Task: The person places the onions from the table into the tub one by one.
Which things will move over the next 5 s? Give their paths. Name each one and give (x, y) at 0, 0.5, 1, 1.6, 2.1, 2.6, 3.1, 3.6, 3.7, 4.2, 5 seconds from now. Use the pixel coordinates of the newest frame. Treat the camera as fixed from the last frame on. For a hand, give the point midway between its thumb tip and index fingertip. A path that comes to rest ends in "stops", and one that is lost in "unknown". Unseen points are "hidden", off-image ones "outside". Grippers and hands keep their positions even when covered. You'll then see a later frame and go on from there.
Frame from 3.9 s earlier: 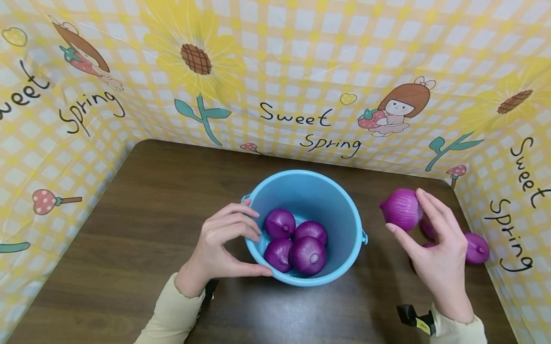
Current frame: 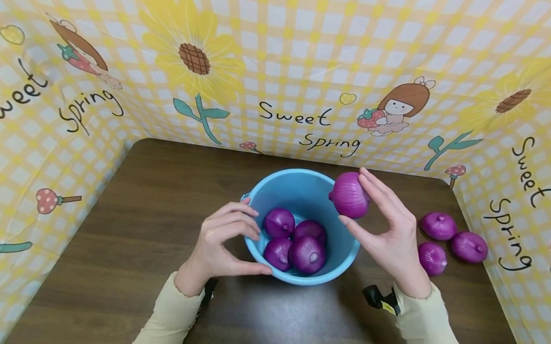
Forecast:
purple onion: (350, 195) (338, 196) (330, 197) (302, 214) stops
right hand: (339, 195) (326, 197) (320, 201) (321, 201) (328, 199) (342, 200) (349, 202) (354, 202) (355, 202) (363, 204) (375, 207)

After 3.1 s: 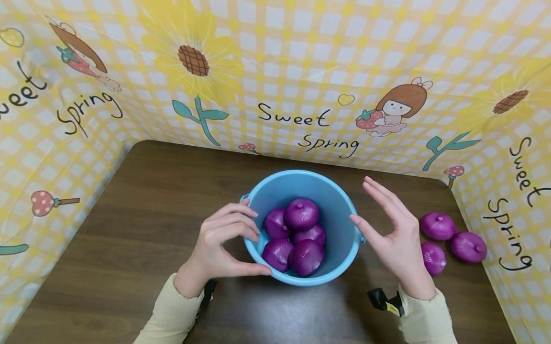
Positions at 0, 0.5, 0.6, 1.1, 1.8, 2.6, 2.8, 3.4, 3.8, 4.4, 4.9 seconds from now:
right hand: (348, 202) (354, 202) (355, 202) (362, 204) (374, 207) (389, 214) (393, 217) (401, 223) (407, 227) (411, 234) (414, 241)

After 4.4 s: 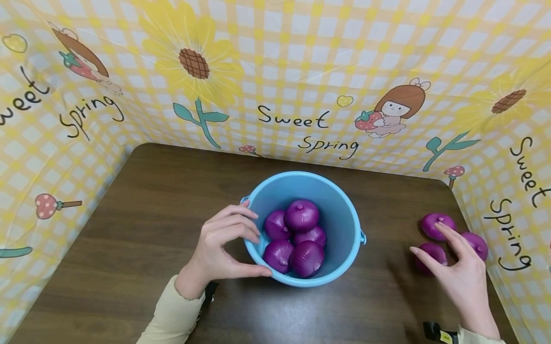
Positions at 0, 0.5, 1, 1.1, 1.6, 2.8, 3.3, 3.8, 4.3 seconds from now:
purple onion: (430, 258) (430, 258) (430, 258) (430, 258) (430, 258) (430, 254) (427, 252) (419, 247) (410, 244)
right hand: (412, 234) (415, 241) (415, 246) (415, 247) (413, 251) (413, 248) (409, 245) (402, 240) (394, 236)

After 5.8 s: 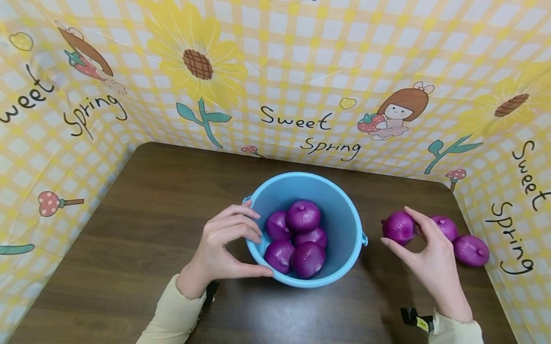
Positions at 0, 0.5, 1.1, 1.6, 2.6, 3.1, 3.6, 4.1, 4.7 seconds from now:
purple onion: (399, 228) (396, 222) (395, 214) (393, 210) (378, 207) (365, 206) (353, 207) (337, 211) (321, 215)
right hand: (382, 223) (381, 218) (381, 211) (379, 207) (364, 205) (354, 205) (341, 206) (324, 210) (306, 212)

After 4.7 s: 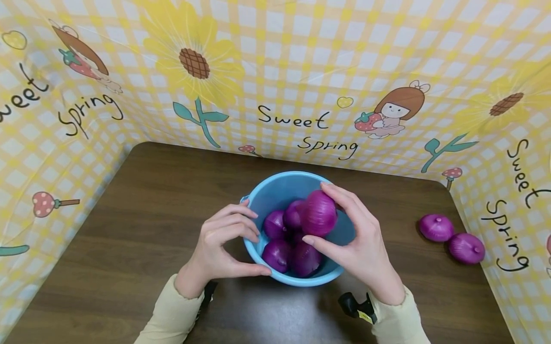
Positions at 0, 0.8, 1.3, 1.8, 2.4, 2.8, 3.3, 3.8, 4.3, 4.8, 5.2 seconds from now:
purple onion: (318, 214) (294, 215) (272, 230) stops
right hand: (303, 211) (279, 215) (287, 213) (303, 211) (319, 206) (334, 207) (345, 207) (354, 204) (364, 201) (372, 198) (384, 196)

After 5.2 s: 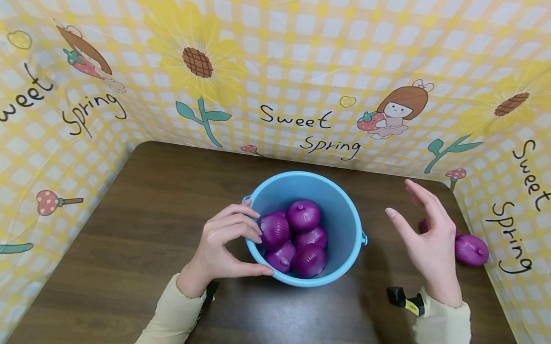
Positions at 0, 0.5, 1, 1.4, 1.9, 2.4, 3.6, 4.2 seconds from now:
right hand: (387, 197) (405, 195) (423, 194) (439, 191) (446, 191) (437, 204) (424, 222) (424, 222)

